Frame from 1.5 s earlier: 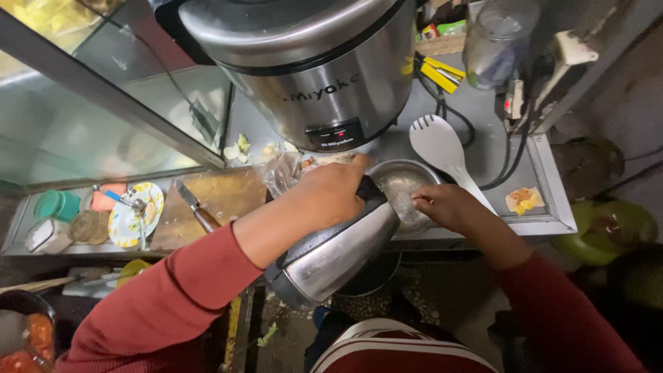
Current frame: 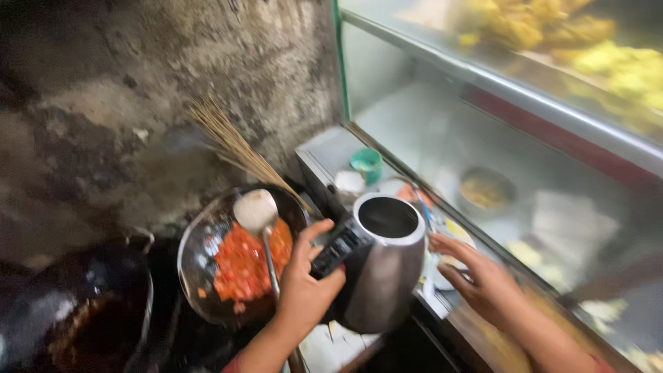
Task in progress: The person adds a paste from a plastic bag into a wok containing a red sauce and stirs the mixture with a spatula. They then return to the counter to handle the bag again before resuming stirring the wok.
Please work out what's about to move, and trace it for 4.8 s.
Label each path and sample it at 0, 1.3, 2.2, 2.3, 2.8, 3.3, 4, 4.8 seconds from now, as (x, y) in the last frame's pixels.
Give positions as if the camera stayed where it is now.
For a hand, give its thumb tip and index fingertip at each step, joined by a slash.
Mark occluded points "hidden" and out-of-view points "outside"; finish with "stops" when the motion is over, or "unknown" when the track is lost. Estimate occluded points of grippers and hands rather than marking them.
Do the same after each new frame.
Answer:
steel electric kettle with black handle: (377, 264) (316, 128) stops
left hand: (342, 268)/(327, 222) (453, 224)/(469, 176) outside outside outside outside outside outside
right hand: (438, 267)/(434, 234) (454, 238)/(478, 206) outside outside outside outside outside outside

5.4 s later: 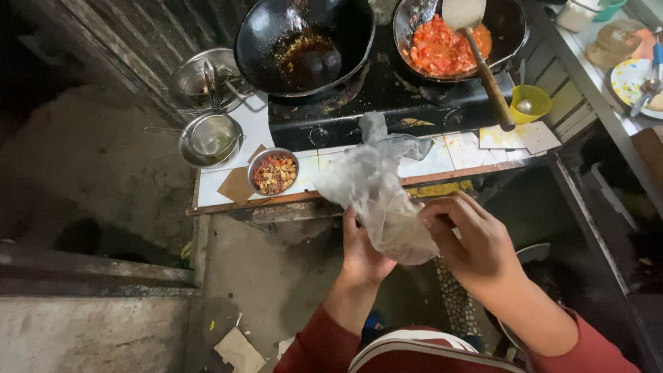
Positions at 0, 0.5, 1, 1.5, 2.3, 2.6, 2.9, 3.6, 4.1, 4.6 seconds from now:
clear plastic bag: (375, 199) (407, 208) (422, 234) (420, 245) outside outside outside outside hidden hidden
brown block of palm sugar or paste: (399, 234) (399, 239) (400, 244) hidden hidden outside outside outside (468, 174) (446, 56)
wooden-handled knife: outside outside outside outside outside outside outside outside outside (493, 66)
left hand: (352, 202)/(392, 188) (361, 202)/(386, 187) (402, 249)/(377, 190) (416, 257)/(391, 191) (647, 341)/(657, 276) outside outside outside (446, 156)/(478, 153) (435, 42)/(447, 48)
right hand: (433, 224)/(427, 214) (494, 258)/(489, 244) (529, 247)/(522, 224) (430, 251)/(441, 235) (634, 338)/(661, 333) outside outside outside outside (504, 101)/(507, 79)

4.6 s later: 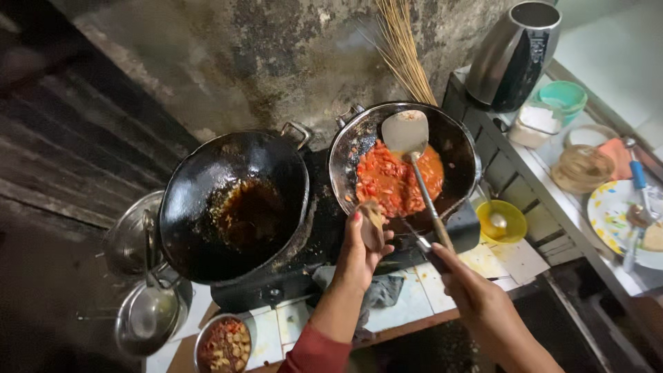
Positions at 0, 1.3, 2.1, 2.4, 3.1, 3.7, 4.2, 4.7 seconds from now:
brown block of palm sugar or paste: (372, 225) (363, 200) (370, 197) (364, 204) (361, 204) (357, 201) (351, 195) (353, 194)
wooden-handled knife: (423, 245) (394, 194) (384, 196) (383, 197) (375, 201) (403, 176) (405, 210) (389, 195)
left hand: (354, 215)/(374, 211) (353, 184)/(348, 184) (356, 190)/(374, 198) (348, 190)/(368, 196) (345, 189)/(370, 194) (344, 189)/(359, 189) (364, 198)/(334, 181) (369, 190)/(332, 175)
right hand: (444, 288)/(443, 255) (410, 214)/(400, 186) (404, 224)/(390, 194) (409, 225)/(399, 201) (403, 232)/(389, 201) (418, 202)/(417, 177) (425, 240)/(406, 206) (418, 227)/(404, 195)

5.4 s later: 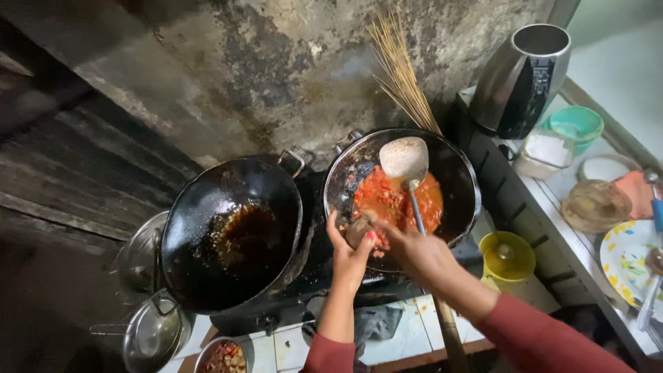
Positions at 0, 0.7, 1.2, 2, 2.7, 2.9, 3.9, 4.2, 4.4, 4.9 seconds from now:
wooden-handled knife: (381, 225) (382, 214) (367, 221) (369, 226) (370, 235) (362, 232) (403, 216) (372, 235) (365, 230) (382, 233)
left hand: (372, 235)/(338, 213) (372, 234)/(334, 212) (370, 233)/(329, 214) (366, 233)/(331, 217) (336, 222)/(360, 214) (336, 220)/(353, 217) (344, 218)/(357, 221) (336, 216)/(350, 220) (341, 216)/(340, 226) (340, 221)/(339, 226)
right hand: (396, 246)/(380, 216) (399, 238)/(389, 209) (389, 249)/(374, 216) (399, 259)/(376, 226) (408, 274)/(384, 240) (400, 267)/(378, 238) (423, 247)/(411, 217) (408, 271)/(385, 238) (396, 261)/(373, 231) (410, 265)/(392, 231)

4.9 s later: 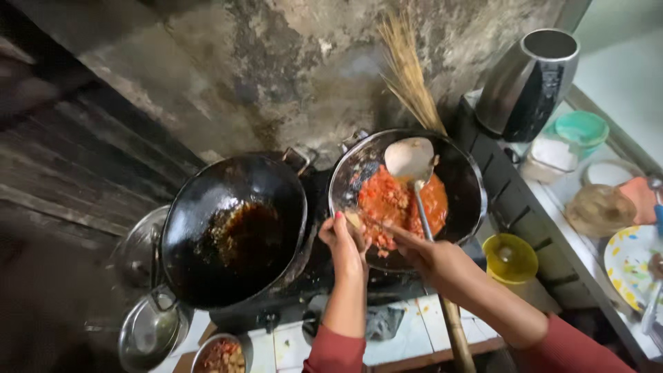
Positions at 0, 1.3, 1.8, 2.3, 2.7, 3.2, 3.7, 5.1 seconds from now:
brown block of palm sugar or paste: (354, 226) (344, 224) (352, 225) (350, 246) (354, 243) (351, 237) (348, 239) (351, 230)
wooden-handled knife: (381, 225) (384, 214) (370, 227) (402, 194) (368, 256) (367, 248) (370, 224) (360, 231)
left hand: (338, 214)/(336, 219) (352, 214)/(333, 214) (362, 224)/(338, 221) (320, 236)/(354, 230) (326, 236)/(356, 227) (324, 231)/(348, 222) (324, 228)/(351, 222) (333, 222)/(336, 224)
right hand: (408, 256)/(391, 224) (411, 243)/(393, 215) (386, 249)/(370, 224) (424, 232)/(412, 199) (401, 294)/(380, 257) (395, 280)/(377, 248) (395, 258)/(381, 227) (389, 261)/(371, 231)

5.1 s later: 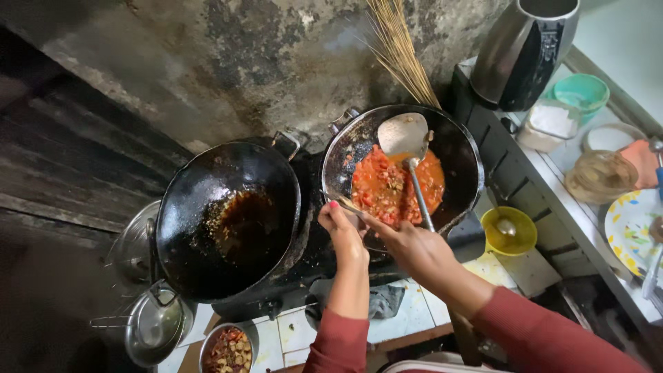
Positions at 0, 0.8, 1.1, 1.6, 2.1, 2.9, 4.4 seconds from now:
wooden-handled knife: (357, 212) (407, 187) (395, 201) (380, 233) (375, 218) (377, 226) (351, 209)
left hand: (330, 205)/(333, 206) (331, 207)/(339, 203) (342, 220)/(351, 208) (354, 226)/(327, 208) (352, 221)/(321, 209) (353, 225)/(317, 209) (365, 215)/(332, 211)
right hand: (387, 242)/(368, 213) (418, 204)/(416, 184) (419, 233)/(413, 212) (414, 268)/(390, 232) (408, 246)/(389, 217) (416, 254)/(394, 228) (387, 244)/(371, 216)

